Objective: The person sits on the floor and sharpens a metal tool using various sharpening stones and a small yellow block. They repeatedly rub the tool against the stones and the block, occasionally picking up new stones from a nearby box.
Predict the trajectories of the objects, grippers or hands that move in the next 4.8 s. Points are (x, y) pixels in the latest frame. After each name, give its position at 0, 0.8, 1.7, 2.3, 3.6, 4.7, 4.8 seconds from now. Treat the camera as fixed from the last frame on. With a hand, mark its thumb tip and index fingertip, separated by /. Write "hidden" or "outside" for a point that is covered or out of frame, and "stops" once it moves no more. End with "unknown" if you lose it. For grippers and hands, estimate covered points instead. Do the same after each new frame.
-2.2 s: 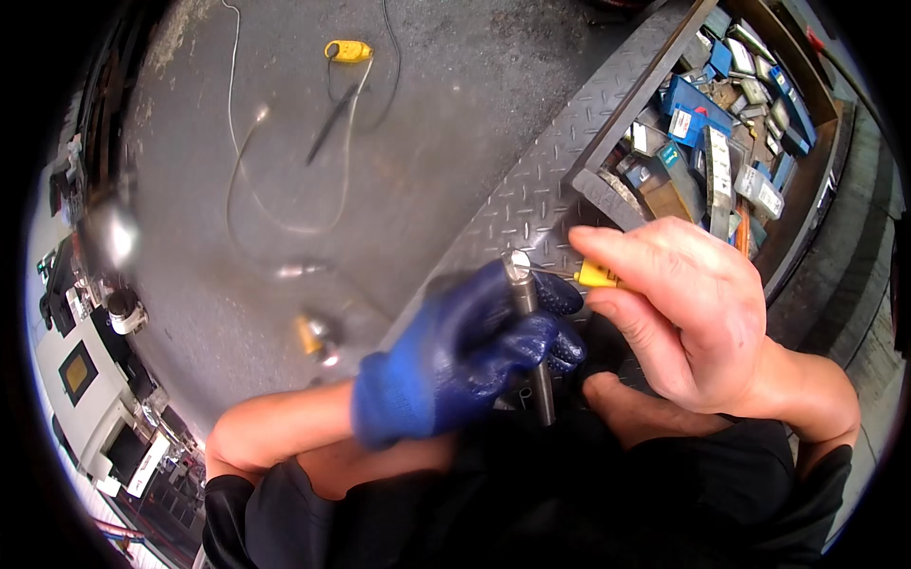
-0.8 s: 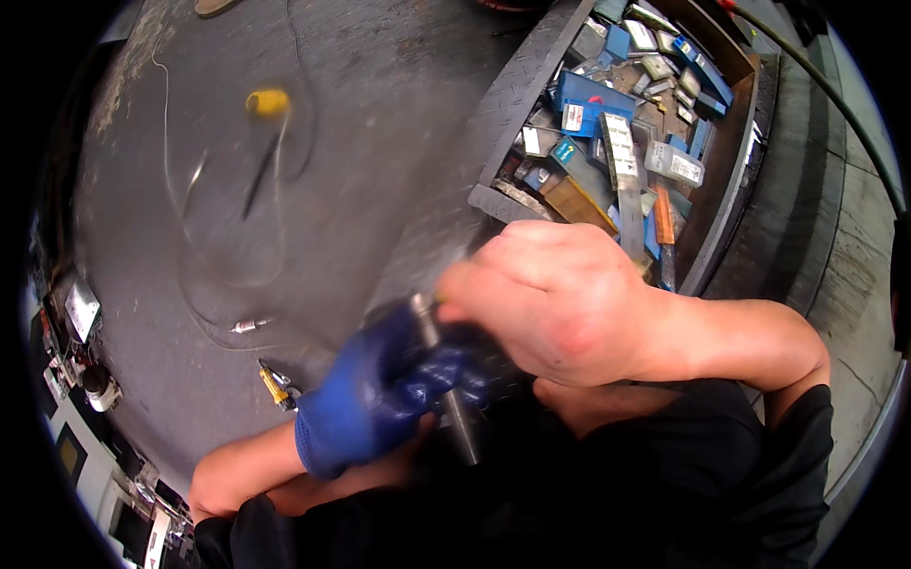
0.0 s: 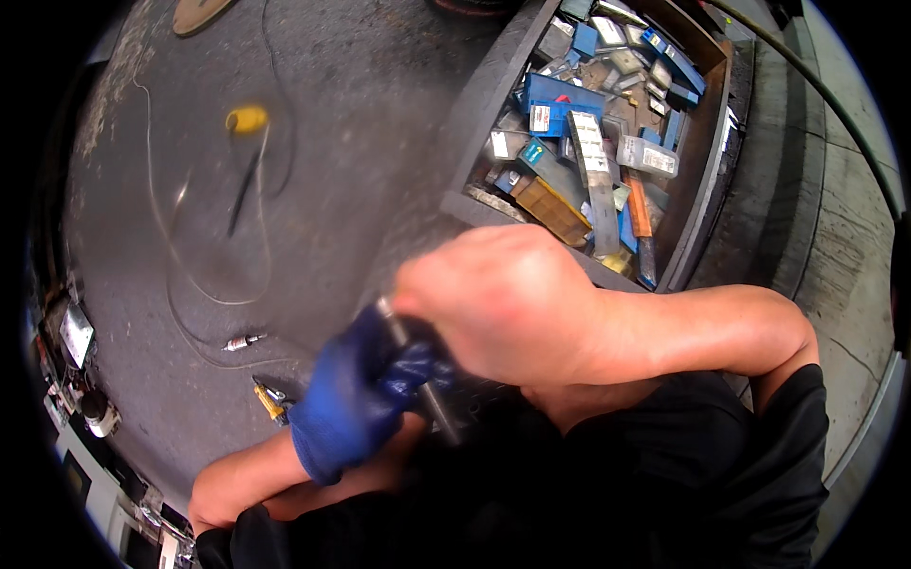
steel boring bar: (417, 370) (403, 364) (404, 341) (416, 342) (414, 338) (392, 344) (391, 345)
left hand: (420, 359)/(425, 326) (415, 338)/(397, 324) (416, 349)/(433, 295) (437, 369)/(437, 312) (428, 350)/(429, 307) (411, 351)/(420, 332) (411, 351)/(419, 331)
right hand: (405, 314)/(421, 306) (412, 303)/(441, 300) (476, 252)/(464, 257) (445, 323)/(429, 297) (457, 333)/(455, 311) (643, 124)/(647, 105) (638, 124)/(643, 103)

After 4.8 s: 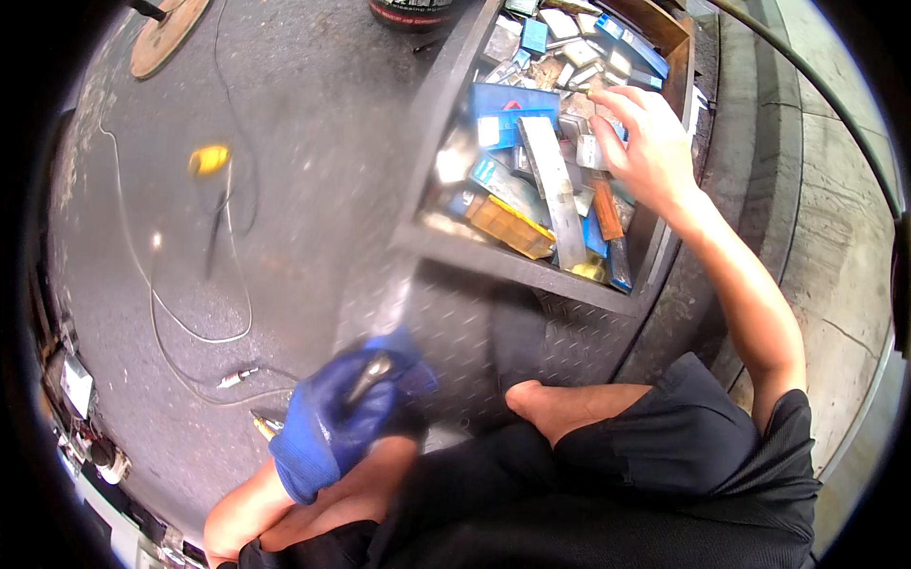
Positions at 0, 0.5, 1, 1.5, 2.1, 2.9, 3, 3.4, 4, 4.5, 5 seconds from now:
long clear compartment case with sliding lid: (547, 171) (548, 151) (584, 154) (581, 161) (574, 191) (581, 207) (577, 211) (567, 227) stops
clear plastic case with white label: (595, 152) (595, 152) (595, 152) (595, 152) (595, 152) (595, 152) (595, 152) (605, 156) (631, 137) stops
small beige plastic case: hidden hidden hidden hidden hidden hidden hidden hidden (608, 63) (611, 65) (570, 79)
right hand: (596, 121)/(601, 98) (538, 160)/(548, 109) (562, 160)/(588, 112) (558, 165)/(585, 119) (556, 200)/(583, 150) (561, 220)/(588, 172) (567, 216)/(580, 167) (618, 162)/(614, 137) (604, 57)/(636, 60) (610, 81)/(633, 62) (604, 104)/(597, 64)

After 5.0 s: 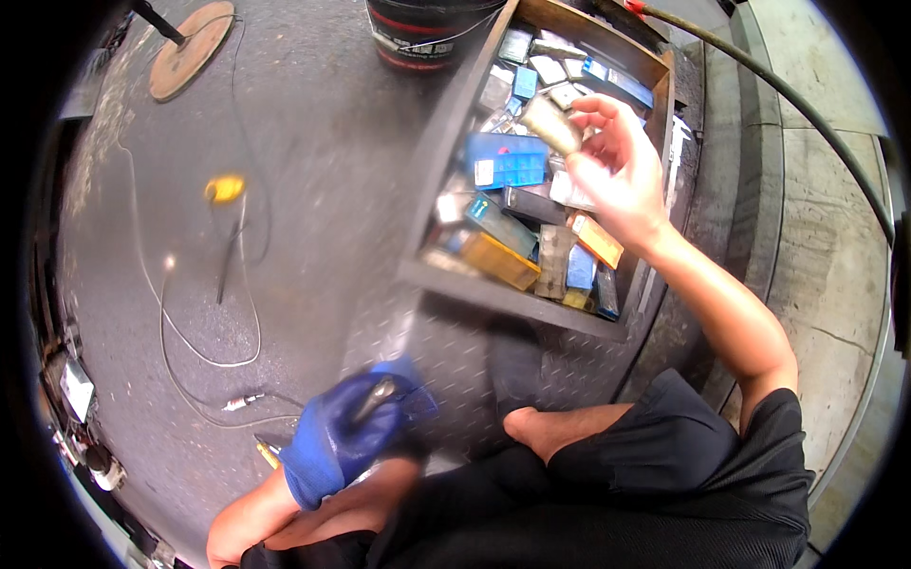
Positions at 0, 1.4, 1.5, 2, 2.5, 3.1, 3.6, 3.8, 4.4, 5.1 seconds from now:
small beige plastic case: (552, 125) (524, 191) stops
clear ten-compartment insert case: hidden hidden (599, 110) (566, 109) (534, 174) (549, 168) stops
small blue plastic case: (525, 83) (525, 83) (525, 83) (525, 83) (525, 83) (525, 83) (525, 82) (529, 84) (540, 88) (541, 98)
right hand: (580, 147)/(574, 110) (582, 105)/(610, 121) (584, 109)/(612, 124) (594, 139)/(607, 109) (573, 192)/(572, 155) (562, 106)/(580, 90) (536, 98)/(535, 70) (530, 93)/(527, 73) (563, 75)/(550, 73) (486, 99)/(502, 69)

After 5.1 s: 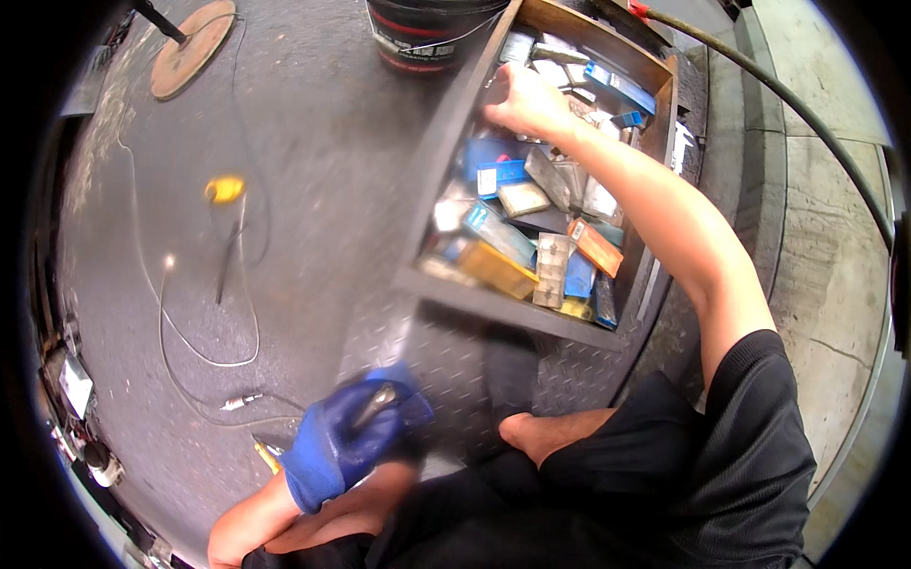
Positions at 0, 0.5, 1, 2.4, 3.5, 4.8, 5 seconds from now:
small grey translucent case: (495, 91) (563, 80) hidden hidden hidden hidden hidden
long blue case with white label: (621, 87) (621, 87) (621, 87) (621, 87) (617, 85) (554, 89) (558, 90)
right hand: (485, 103)/(502, 73) (582, 56)/(533, 67) (553, 115)/(547, 96) (557, 53)/(558, 45) (565, 100)/(553, 90) (569, 105)/(574, 100) (600, 90)/(602, 77)

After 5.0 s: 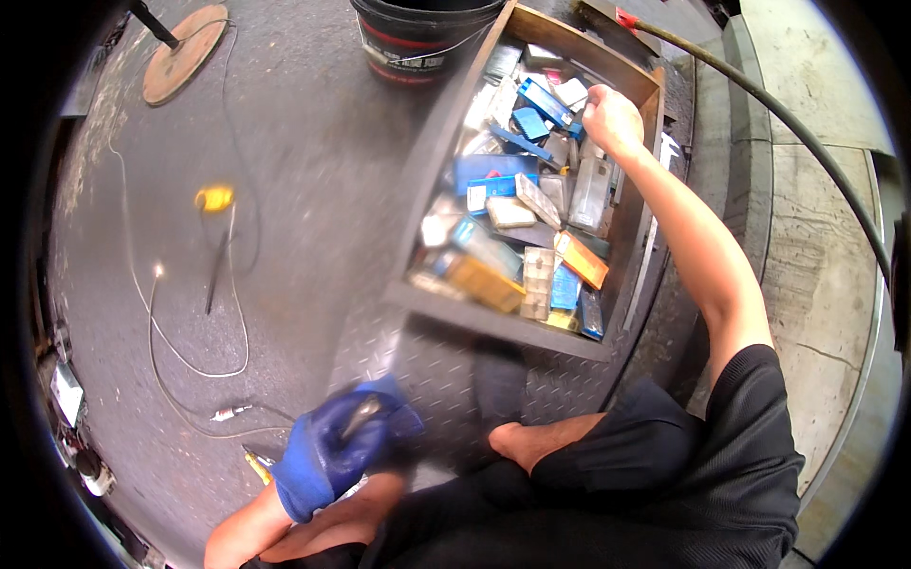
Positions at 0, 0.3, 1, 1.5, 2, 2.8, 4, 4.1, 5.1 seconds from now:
steel boring bar: (359, 417) (359, 417) (366, 420) (364, 423) (328, 395) (320, 401) (351, 428) (351, 425) (340, 421)
clear hinged case with white pad and triangular inserts: (571, 92) (569, 93) (489, 150) (440, 227) (389, 389) (371, 394) (384, 418) stops
left hand: (381, 425)/(386, 406) (378, 426)/(383, 407) (380, 431)/(384, 409) (380, 431)/(382, 408) (369, 405)/(366, 378) (369, 413)/(355, 366) (399, 450)/(374, 386) stops
right hand: (587, 102)/(589, 89) (583, 101)/(567, 77) (499, 169)/(492, 119) (460, 249)/(445, 186) (417, 406)/(378, 357) (420, 403)/(384, 359) (427, 419)/(412, 382) (429, 419)/(405, 381) (424, 427)/(398, 389)

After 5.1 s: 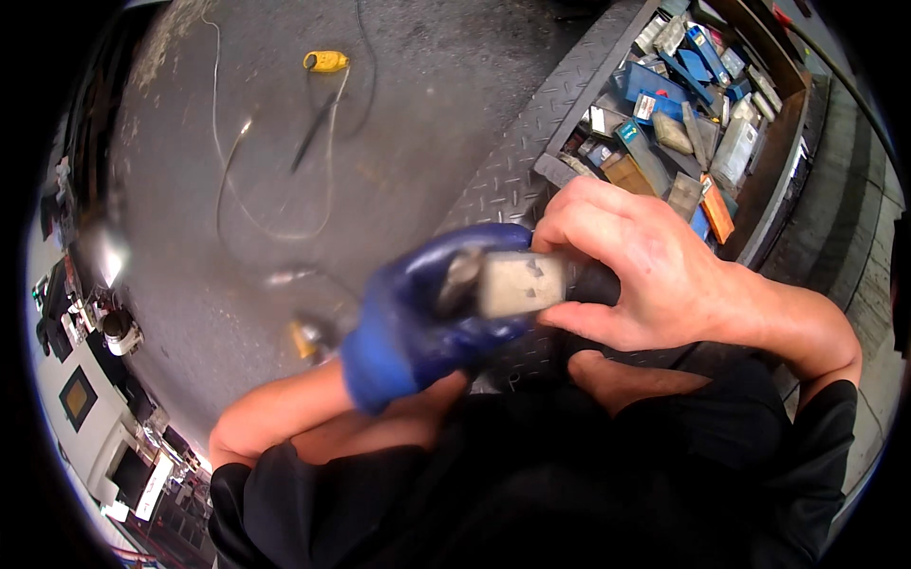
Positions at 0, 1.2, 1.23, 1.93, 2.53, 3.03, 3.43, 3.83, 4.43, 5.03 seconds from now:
steel boring bar: (458, 282) (428, 257) (428, 257) (437, 245) (436, 243) (443, 252) (454, 263) stops
clear hinged case with white pad and triangular inserts: (522, 283) (501, 250) (501, 251) (510, 245) (509, 253) (514, 259) (521, 266) stops
small dark triangular cutting insert: hidden (502, 234) (504, 235) (510, 238) (509, 239) (517, 246) (526, 255) (529, 262) (554, 261) (549, 270)
left hand: (523, 322)/(511, 249) (484, 312)/(477, 208) (485, 312)/(478, 208) (477, 260)/(486, 238) (472, 248)/(474, 264) (478, 260)/(482, 257) (490, 270)/(493, 252) (494, 273)/(497, 263) (481, 274)/(499, 246) (487, 269)/(492, 254)
right hand: (559, 311)/(557, 255) (574, 325)/(556, 313) (572, 326)/(553, 314) (572, 322)/(548, 319) (566, 335)/(535, 316) (560, 290)/(552, 268) (556, 269)/(543, 235) (550, 267)/(544, 255) (566, 267)/(565, 258) (569, 274)/(561, 254)

